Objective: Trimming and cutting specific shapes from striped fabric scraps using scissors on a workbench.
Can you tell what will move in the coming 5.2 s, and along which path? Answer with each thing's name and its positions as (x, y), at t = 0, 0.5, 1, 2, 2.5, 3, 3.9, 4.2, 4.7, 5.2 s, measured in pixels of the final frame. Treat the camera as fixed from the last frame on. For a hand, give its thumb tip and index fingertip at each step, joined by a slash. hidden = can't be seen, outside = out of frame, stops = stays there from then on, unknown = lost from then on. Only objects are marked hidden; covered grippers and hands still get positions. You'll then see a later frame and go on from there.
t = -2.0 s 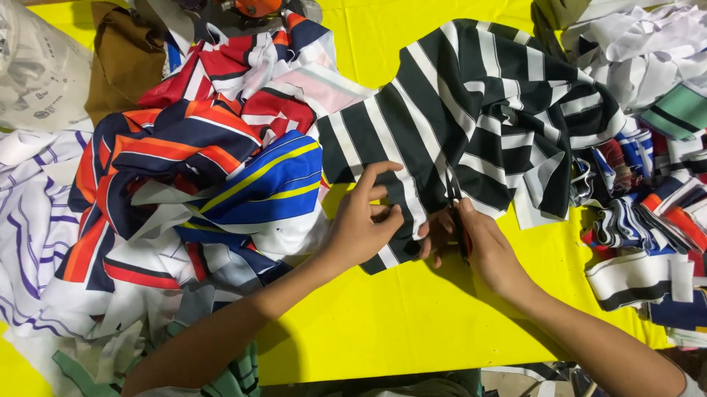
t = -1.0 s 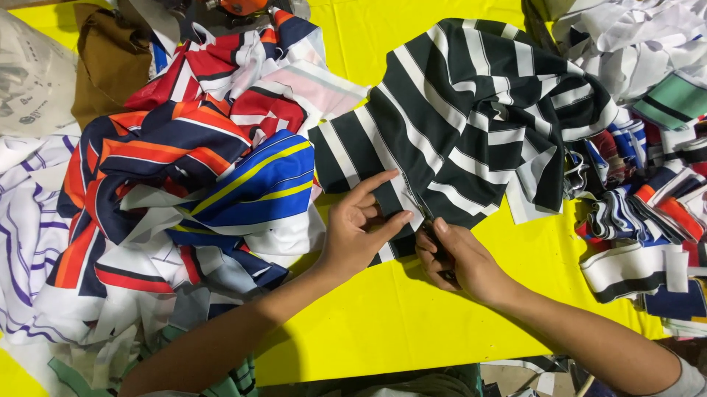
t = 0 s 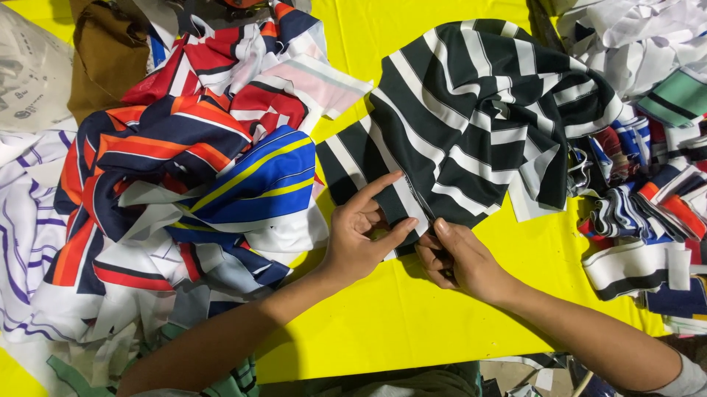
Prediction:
left hand: (409, 226)/(396, 173) (409, 227)/(398, 177) (414, 231)/(401, 177) (409, 230)/(394, 174) (414, 231)/(397, 175) (417, 233)/(402, 176) (422, 238)/(407, 178) (422, 241)/(410, 184) (424, 243)/(411, 184) (424, 246)/(415, 187)

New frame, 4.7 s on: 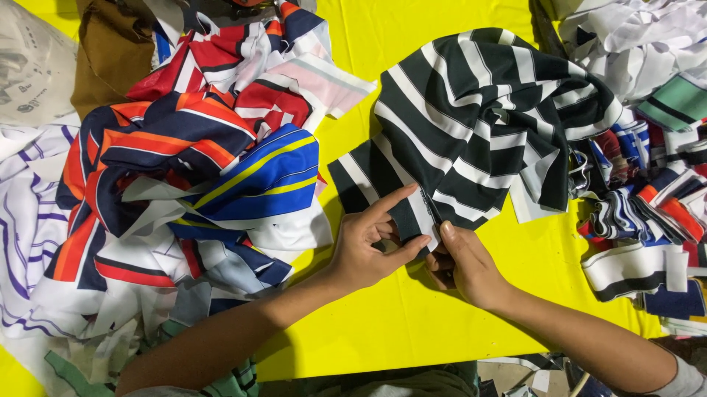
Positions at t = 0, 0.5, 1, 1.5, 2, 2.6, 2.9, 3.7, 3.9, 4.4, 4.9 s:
right hand: (449, 220)/(426, 271) (451, 219)/(425, 264) (449, 223)/(423, 260) (449, 218)/(424, 258) (447, 221)/(424, 256) (445, 223)/(423, 259) stops

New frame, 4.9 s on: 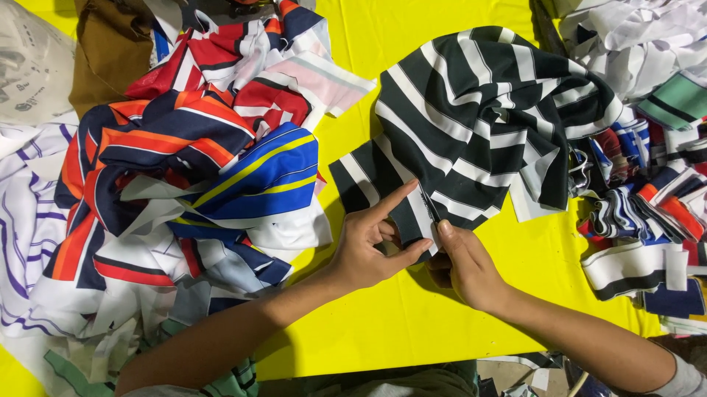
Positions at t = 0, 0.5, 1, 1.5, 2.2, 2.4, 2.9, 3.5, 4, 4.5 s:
red-handled thread snips: (435, 221) (436, 221) (437, 221) (438, 220) (436, 219) (436, 219) (435, 220) (436, 219) (439, 249) (475, 182)
left hand: (426, 248)/(416, 182) (425, 250)/(419, 188) (427, 253)/(420, 187) (428, 253)/(419, 187) (428, 253)/(420, 186) (428, 255)/(419, 184) (427, 258)/(417, 185) (431, 261)/(421, 180) (363, 184)/(358, 128) (402, 210)/(369, 126)
right hand: (445, 223)/(425, 262) (444, 223)/(421, 261) (447, 221)/(423, 259) (448, 222)/(424, 261) (451, 221)/(426, 260) (449, 222)/(425, 259) (447, 223)/(426, 262) (446, 219)/(428, 262) (433, 229)/(439, 281) (482, 169)/(459, 206)

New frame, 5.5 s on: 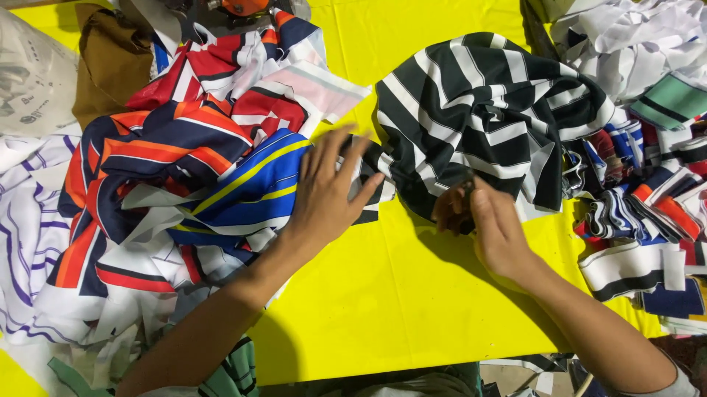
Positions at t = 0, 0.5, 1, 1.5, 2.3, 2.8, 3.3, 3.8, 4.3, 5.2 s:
black and white striped fabric: (475, 132) (481, 130) (481, 131) (478, 134) (481, 144) (481, 145) (477, 147) (474, 147) stops
red-handled thread snips: (467, 196) (455, 190) (448, 195) (450, 197) (468, 208) (466, 208) (446, 205) (432, 219) (425, 226) (426, 230)
left hand: (382, 175)/(373, 138) (393, 186)/(374, 196) (376, 188)/(380, 182) (392, 198)/(396, 166) (412, 219)/(400, 203) (391, 211)/(419, 194) (406, 220)/(409, 191) (403, 221)/(408, 185) (403, 225)/(412, 188) (404, 233)/(414, 196)
right hand: (477, 189)/(450, 216) (459, 194)/(450, 208) (451, 201)/(436, 212) (447, 204)/(409, 217) (422, 222)/(454, 227) (411, 236)/(439, 231) (450, 206)/(443, 240) (439, 220)/(435, 249) (431, 234)/(430, 252) (430, 236)/(425, 249)

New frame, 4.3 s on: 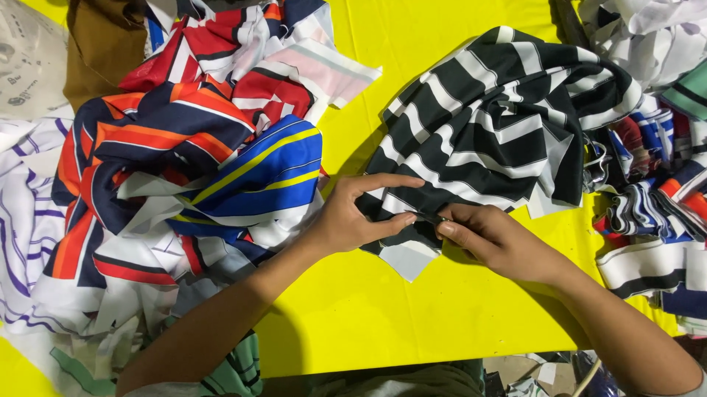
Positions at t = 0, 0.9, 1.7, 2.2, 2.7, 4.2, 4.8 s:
left hand: (413, 219)/(424, 180) (415, 227)/(426, 189) (414, 231)/(427, 192) (413, 235)/(424, 195) (414, 235)/(425, 197) stops

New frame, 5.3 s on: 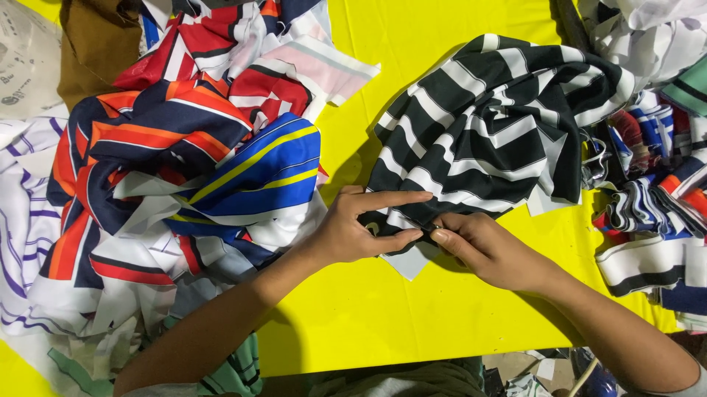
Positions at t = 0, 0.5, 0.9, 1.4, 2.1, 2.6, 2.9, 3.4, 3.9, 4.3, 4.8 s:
black and white striped fabric: (487, 142) (488, 142) (487, 142) (488, 143) (488, 142) (486, 140) (486, 141) (489, 144) (489, 145) (484, 158) (471, 155)
red-handled thread snips: (433, 227) (433, 226) (434, 226) (434, 226) (435, 226) (439, 215) (458, 208) (493, 197) (515, 183) (485, 209) (489, 196)
left hand: (419, 236)/(433, 195) (421, 236)/(436, 196) (420, 236)/(435, 196) (422, 236)/(437, 198) (422, 237)/(438, 199) (413, 220)/(425, 179) (395, 182)/(396, 142) (403, 201)/(422, 162) (398, 192)/(393, 127) (402, 200)/(424, 153) (376, 180)/(372, 115)
right hand: (434, 232)/(432, 251) (432, 232)/(432, 251) (432, 232)/(432, 250) (433, 232)/(434, 252) (433, 233)/(434, 253) (441, 224)/(441, 247) (455, 213)/(436, 226) (442, 214)/(468, 219) (464, 195)/(493, 196) (452, 247)/(483, 235) (452, 228)/(476, 224)

